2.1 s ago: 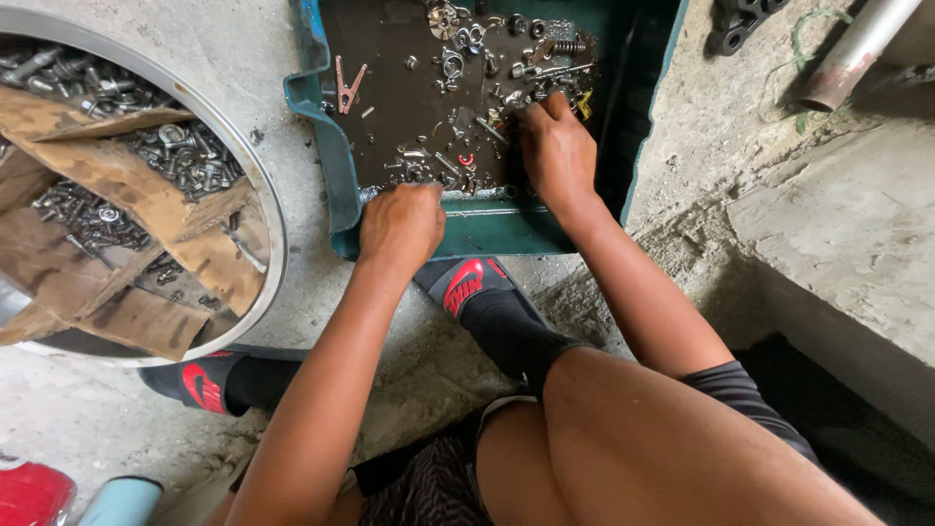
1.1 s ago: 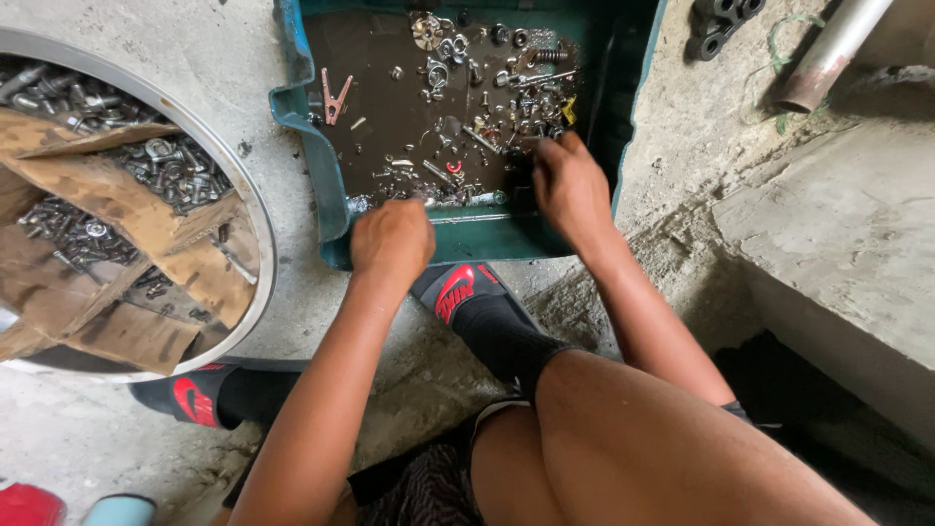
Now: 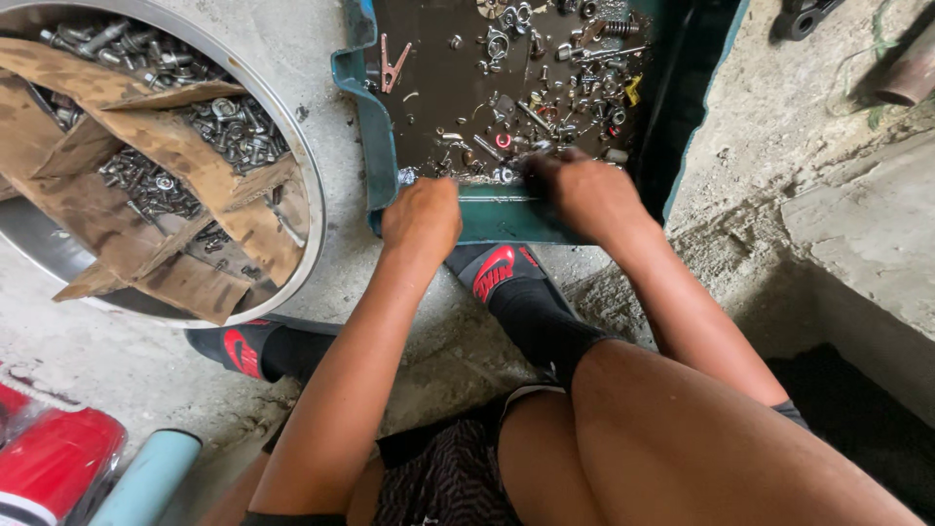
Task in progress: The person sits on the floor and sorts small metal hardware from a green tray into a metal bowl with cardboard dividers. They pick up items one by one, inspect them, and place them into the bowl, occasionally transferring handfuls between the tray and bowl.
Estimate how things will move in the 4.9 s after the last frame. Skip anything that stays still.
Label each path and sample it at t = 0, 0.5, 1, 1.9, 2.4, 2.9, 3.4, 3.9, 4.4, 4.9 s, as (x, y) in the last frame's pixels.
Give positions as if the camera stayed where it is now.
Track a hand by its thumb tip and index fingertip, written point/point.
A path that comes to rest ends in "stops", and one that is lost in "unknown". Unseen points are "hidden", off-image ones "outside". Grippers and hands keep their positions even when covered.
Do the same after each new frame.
green plastic tray: (533, 102) (533, 102) (533, 102) (533, 102) (533, 102) (533, 102) (533, 102) (535, 70) (369, 17) (296, 71)
bunch of small metal fasteners: hidden hidden hidden (444, 204) (474, 206) (483, 227) hidden hidden hidden hidden
left hand: (444, 204)/(447, 203) (481, 161)/(483, 152) (450, 157)/(440, 136) (471, 219)/(463, 187) (495, 207)/(490, 194) (508, 260)/(504, 232) (440, 260)/(406, 257) (437, 209)/(443, 189) (283, 280)/(268, 241) (215, 343)/(213, 304)
right hand: (561, 190)/(531, 159) (591, 172)/(591, 163) (548, 152)/(555, 144) (543, 168)/(529, 155) (508, 197)/(496, 192) (465, 204)/(448, 192) (451, 167)/(436, 97) (649, 176)/(649, 140) (599, 147)/(602, 97) (529, 170)/(523, 130)

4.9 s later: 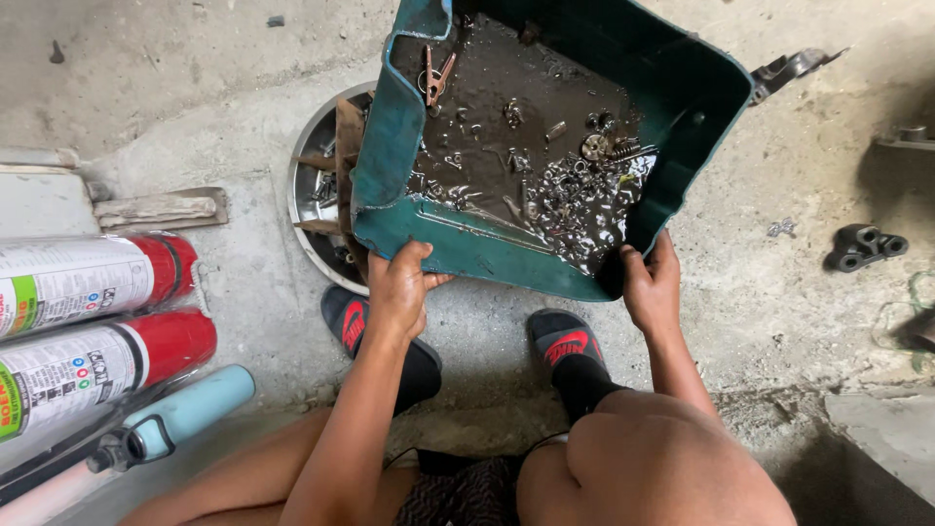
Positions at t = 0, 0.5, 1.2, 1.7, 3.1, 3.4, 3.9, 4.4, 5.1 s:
green plastic tray: (541, 139) (608, 197) stops
left hand: (424, 243)/(430, 226) (509, 268)/(510, 250) (516, 271)/(519, 257) (516, 271)/(519, 263) (515, 256)/(515, 245) stops
right hand: (628, 248)/(632, 224) (678, 282)/(686, 265) (585, 226)/(582, 210) (574, 233)/(582, 227) (590, 283)/(596, 251) (602, 269)/(642, 244) (619, 259)/(672, 238) (600, 270)/(619, 235) (607, 198)/(609, 187)

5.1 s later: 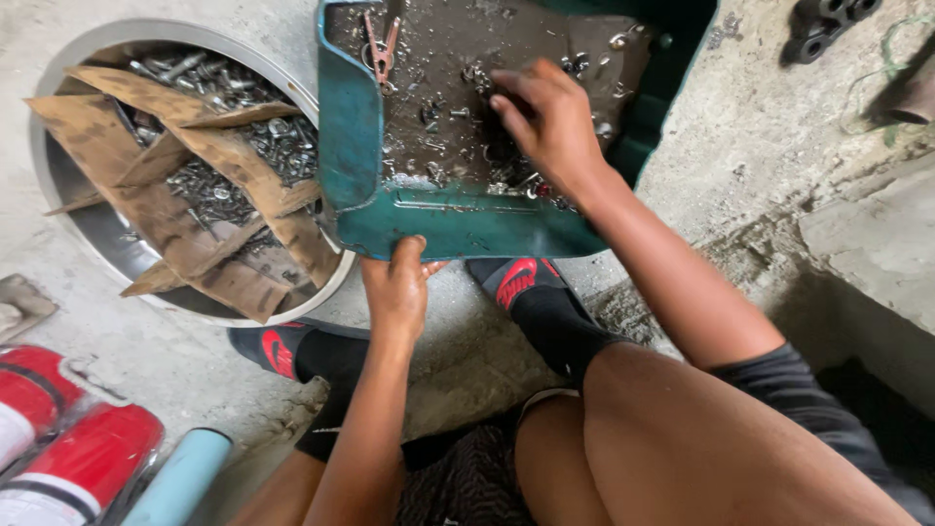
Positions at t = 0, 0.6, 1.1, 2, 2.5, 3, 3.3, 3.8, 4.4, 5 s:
green plastic tray: (504, 105) (506, 99) (503, 103) (508, 90) (492, 94) (496, 93) (494, 96) (494, 95) (485, 94) (495, 96)
left hand: (417, 239)/(417, 220) (416, 238)/(415, 216) (412, 234)/(410, 213) (387, 162)/(384, 134) (370, 155)/(366, 136) (371, 157)/(368, 136) (367, 155)/(367, 126) (361, 151)/(356, 119) (363, 152)/(365, 128) (370, 153)/(359, 116)
right hand: (504, 105)/(501, 86) (567, 174)/(538, 164) (608, 83)/(581, 79) (641, 139)/(632, 160) (651, 144)/(632, 171) (626, 157)/(628, 152) (551, 165)/(554, 166) (538, 154)/(556, 151) (567, 120)/(560, 124) (548, 164)/(564, 170)

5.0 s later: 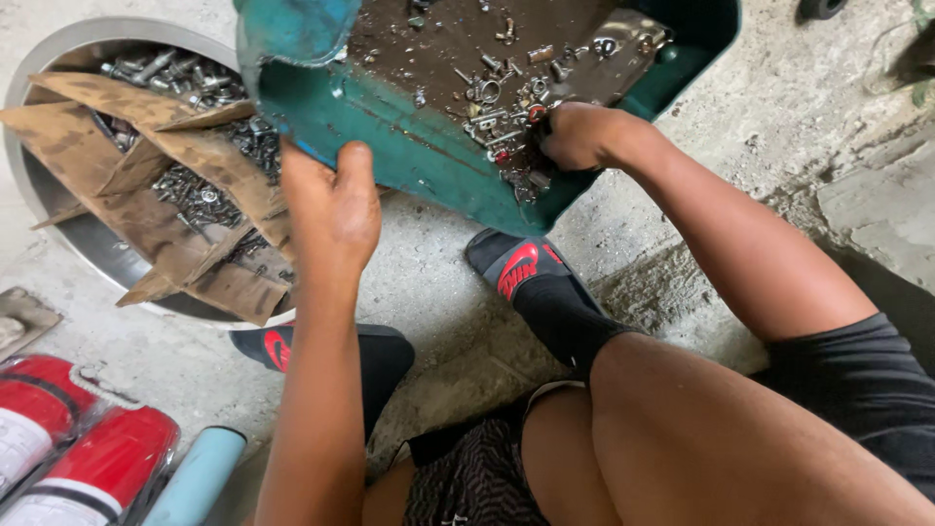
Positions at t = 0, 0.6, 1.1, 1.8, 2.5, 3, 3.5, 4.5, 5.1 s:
green plastic tray: (482, 76) (483, 78) (479, 74) (481, 71) (483, 71) (490, 58) (471, 9) stops
round metal bushing: hidden hidden (603, 2) outside outside (685, 56) (585, 160) (171, 332) hidden
left hand: (350, 146)/(336, 107) (345, 142)/(333, 106) (343, 144)/(344, 116) (346, 139)/(343, 111) (347, 141)/(337, 108) (324, 64)/(324, 42) (528, 196)/(522, 134) (184, 341)/(178, 320) (241, 329)/(199, 330)
right hand: (547, 144)/(564, 149) (490, 136)/(499, 144) (600, 7)/(579, 25) (622, 11)/(636, 43) (530, 18)/(545, 15) (688, 62)/(693, 58) (613, 147)/(581, 167) (563, 155)/(547, 149) (551, 135)/(537, 141)

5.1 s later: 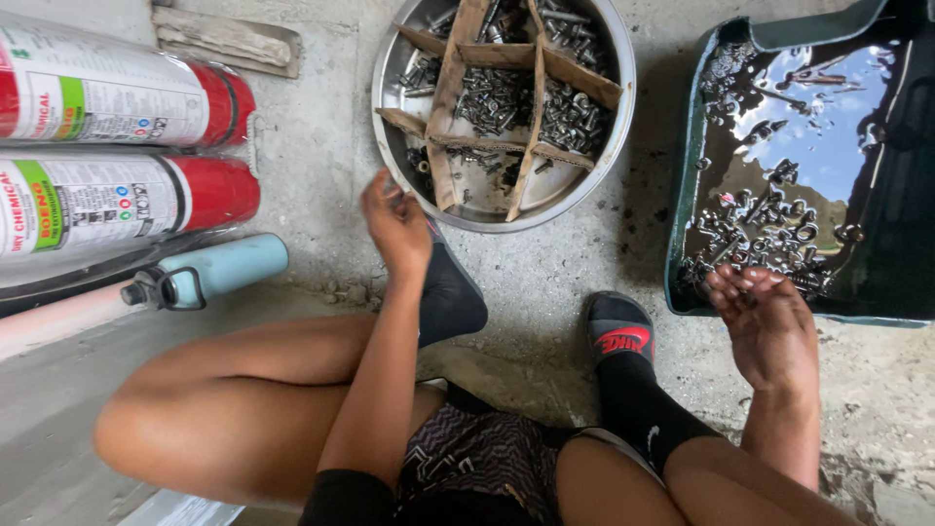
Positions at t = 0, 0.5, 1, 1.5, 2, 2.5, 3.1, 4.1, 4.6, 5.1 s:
green plastic tray: (806, 168) (806, 168) (806, 168) (806, 168) (806, 168) (806, 168) (806, 168) (808, 204) (846, 155) outside
small dark metal nut: hidden (695, 277) (685, 278) (687, 288) (416, 199) hidden hidden hidden hidden hidden
small metal screw: hidden hidden hidden hidden hidden (480, 193) (607, 274) hidden hidden hidden
left hand: (420, 200)/(400, 175) (690, 305)/(696, 255) (676, 289)/(684, 257) (680, 298)/(686, 275) (440, 196)/(437, 186) (481, 205)/(475, 167) (635, 279)/(620, 266) (676, 315)/(658, 323) (687, 273)/(678, 290) outside/(659, 8)
right hand: (762, 278)/(749, 273) (824, 269)/(699, 229) (832, 297)/(730, 236) (810, 304)/(718, 240) (782, 303)/(702, 241) (803, 305)/(721, 245) (821, 303)/(827, 287) outside outside/(931, 353) unknown

